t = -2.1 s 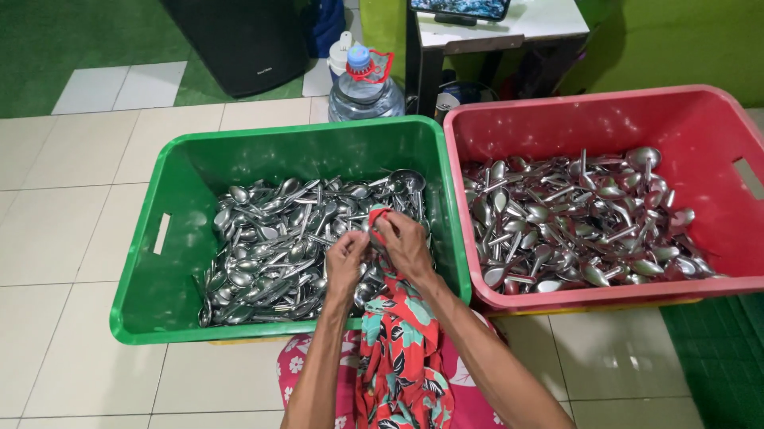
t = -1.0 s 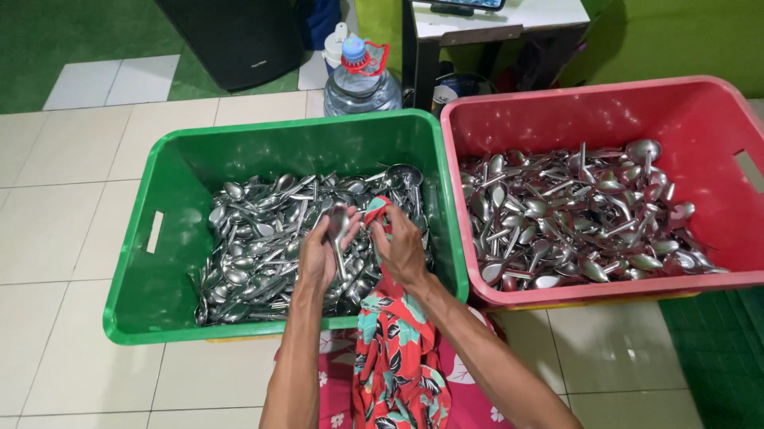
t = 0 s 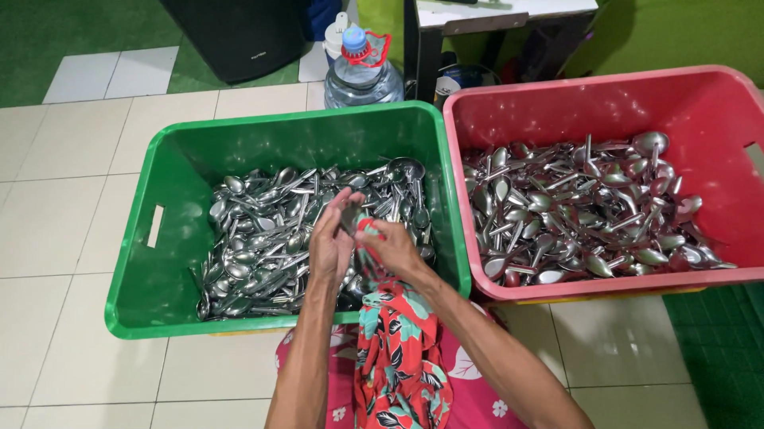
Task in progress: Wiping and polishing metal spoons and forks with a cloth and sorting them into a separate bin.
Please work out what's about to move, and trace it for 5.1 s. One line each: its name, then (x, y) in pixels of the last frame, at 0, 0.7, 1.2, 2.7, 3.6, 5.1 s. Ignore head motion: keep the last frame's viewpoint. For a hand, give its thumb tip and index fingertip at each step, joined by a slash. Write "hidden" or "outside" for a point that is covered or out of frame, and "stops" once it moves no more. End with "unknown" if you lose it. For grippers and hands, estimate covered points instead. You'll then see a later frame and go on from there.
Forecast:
red floral cloth: (399, 343) (416, 343) (398, 343) (394, 358) (397, 342) (402, 346)
metal spoon: (350, 224) (398, 223) (344, 213) hidden hidden hidden
metal spoon: hidden hidden hidden hidden (382, 227) (363, 220)
left hand: (336, 209)/(347, 188) (379, 222)/(396, 214) (350, 215)/(363, 224) (408, 160)/(407, 145) (384, 236)/(381, 235) (351, 219)/(353, 228)
right hand: (356, 243)/(361, 246) (406, 197)/(406, 207) (360, 226)/(364, 237) (355, 253)/(364, 255) (351, 294)/(370, 297) (385, 217)/(386, 219)

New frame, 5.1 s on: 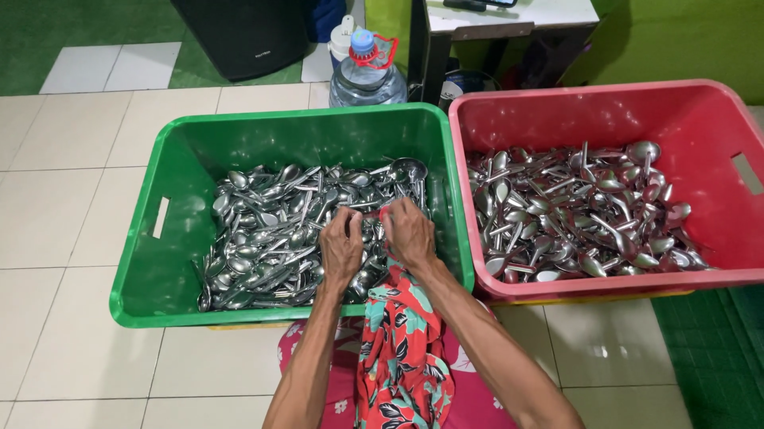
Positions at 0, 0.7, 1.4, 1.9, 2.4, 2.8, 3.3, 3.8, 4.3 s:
red floral cloth: (402, 340) (402, 335) (403, 326) (403, 336) (405, 327) (402, 317) stops
metal spoon: (368, 214) (365, 209) (374, 200) (369, 206) (374, 216) (378, 210) (356, 205) (352, 214) (360, 220)
left hand: (357, 214)/(358, 222) (343, 209)/(346, 219) (382, 222)/(377, 231) (360, 221)/(364, 232) (364, 226)/(369, 236) (362, 226)/(367, 236) (345, 218)/(356, 215) (349, 214)/(353, 214) (367, 221)/(357, 216)
right hand: (389, 213)/(390, 216) (396, 219)/(400, 217) (391, 212)/(393, 209) (382, 212)/(382, 205) (394, 205)/(396, 203) (406, 190)/(412, 191) (412, 195)/(410, 193) (405, 210)/(407, 191) (400, 196)/(395, 185)

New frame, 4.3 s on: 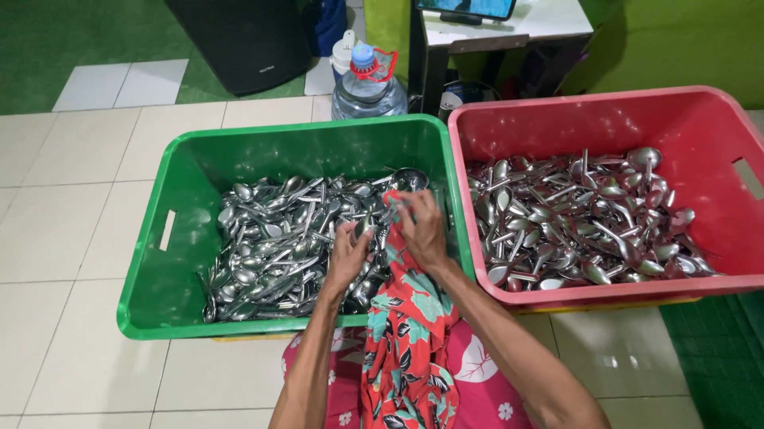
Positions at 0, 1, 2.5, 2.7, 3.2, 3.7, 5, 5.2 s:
red floral cloth: (407, 324) (409, 345) (405, 343) (402, 348) (405, 343) (408, 328) (406, 357) (409, 349)
metal spoon: (362, 230) (382, 243) (354, 225) (327, 224) (360, 237) (366, 232) (348, 234) (348, 232)
left hand: (369, 232)/(359, 227) (387, 252)/(384, 234) (375, 226)/(373, 254) (334, 217)/(351, 220) (362, 234)/(374, 238) (362, 234)/(376, 231) (337, 225)/(351, 207) (345, 229)/(347, 214)
right hand: (400, 206)/(395, 196) (386, 224)/(380, 223) (379, 248)/(375, 245) (386, 252)/(381, 252) (372, 224)/(362, 219) (412, 204)/(409, 200) (353, 273)/(346, 279) (371, 256)/(362, 262)

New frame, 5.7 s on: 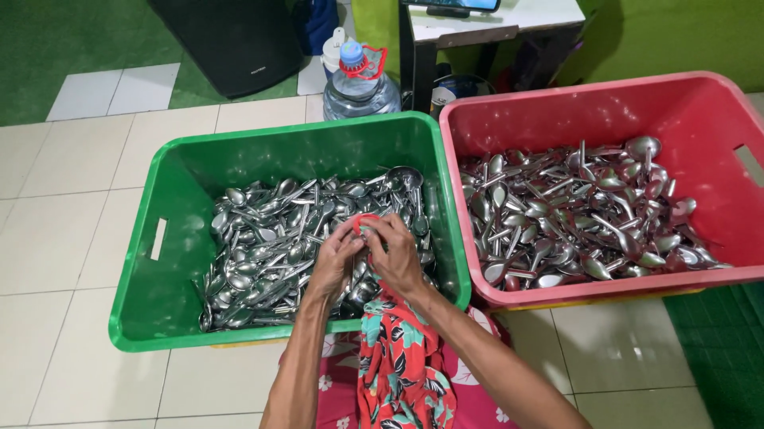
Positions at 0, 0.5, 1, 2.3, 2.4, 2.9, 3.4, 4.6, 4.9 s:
red floral cloth: (400, 349) (402, 337) (401, 337) (400, 354) (401, 353) (392, 365) (390, 362) (404, 337) (401, 327)
metal spoon: (351, 243) (345, 245) (328, 233) (328, 244) (320, 243) (403, 183) hidden hidden hidden
left hand: (365, 243)/(358, 217) (354, 246)/(344, 219) (338, 231)/(336, 230) (309, 224)/(319, 220) (293, 221)/(307, 219) (371, 183)/(377, 173) (385, 234)/(382, 235) (353, 224)/(357, 230) (358, 237)/(362, 243)
right hand: (367, 232)/(360, 222) (382, 219)/(377, 211) (379, 222)/(376, 212) (347, 271)/(349, 277) (345, 271)/(351, 280) (356, 291)/(369, 289) (355, 299)/(366, 302) (381, 232)/(376, 244) (388, 224)/(387, 210)

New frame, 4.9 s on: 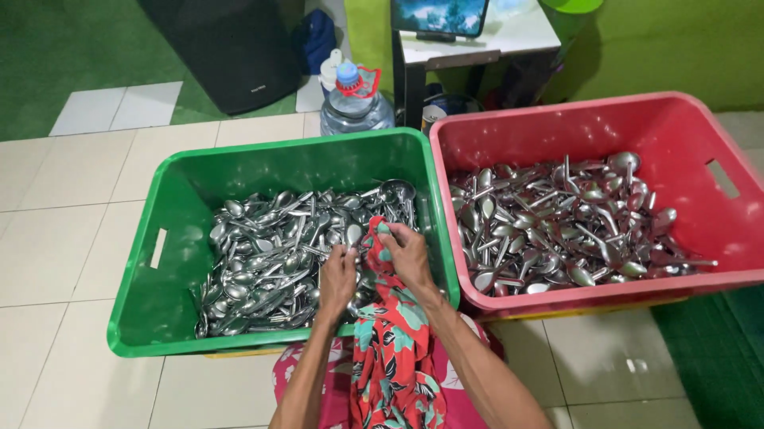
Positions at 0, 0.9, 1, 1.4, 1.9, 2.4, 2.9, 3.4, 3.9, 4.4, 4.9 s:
red floral cloth: (393, 341) (394, 347) (393, 346) (395, 357) (395, 343) (394, 354) stops
metal spoon: (351, 242) (375, 257) (376, 254) (358, 253) (346, 243) (362, 247) (365, 241) (364, 242) (365, 241) (370, 254) (365, 243)
left hand: (352, 252)/(356, 258) (379, 267)/(378, 271) (380, 262)/(379, 268) (362, 261)/(364, 259) (348, 252)/(359, 262) (349, 252)/(364, 266) (350, 251)/(362, 270) (353, 253)/(358, 268) (353, 252)/(365, 272) (367, 263)/(367, 280) (355, 254)/(366, 270)
right hand: (381, 239)/(380, 226) (387, 228)/(387, 232) (391, 226)/(389, 229) (362, 244)/(363, 247) (389, 229)/(392, 225) (370, 244)/(373, 239) (364, 248)/(365, 245) (362, 252)/(365, 249) (363, 250)/(366, 245) (372, 239)/(375, 238) (379, 241)/(381, 241)

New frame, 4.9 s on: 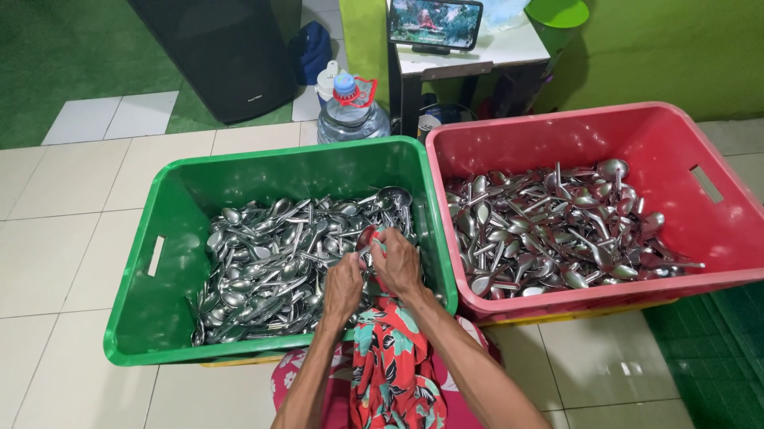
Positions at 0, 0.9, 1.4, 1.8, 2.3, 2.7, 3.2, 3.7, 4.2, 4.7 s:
red floral cloth: (393, 353) (394, 345) (392, 353) (392, 346) (392, 356) (392, 355) (394, 336) (393, 351) stops
metal spoon: (363, 244) (385, 246) (377, 267) (352, 233) (348, 236) (352, 247) (328, 259) (336, 258) (326, 263) (333, 262)
left hand: (353, 256)/(364, 271) (376, 274)/(384, 262) (360, 262)/(364, 229) (354, 258)/(358, 250) (337, 255)/(347, 258) (351, 257)/(358, 265) (330, 262)/(333, 270) (332, 251)/(339, 261) (304, 248)/(310, 260) (330, 249)/(334, 262)
right hand: (377, 242)/(378, 243) (383, 217)/(396, 219) (365, 247)/(366, 253) (380, 234)/(375, 246) (360, 255)/(357, 243) (367, 246)/(366, 244) (392, 216)/(394, 226) (346, 261)/(349, 264) (359, 265)/(365, 270) (349, 266)/(351, 266)

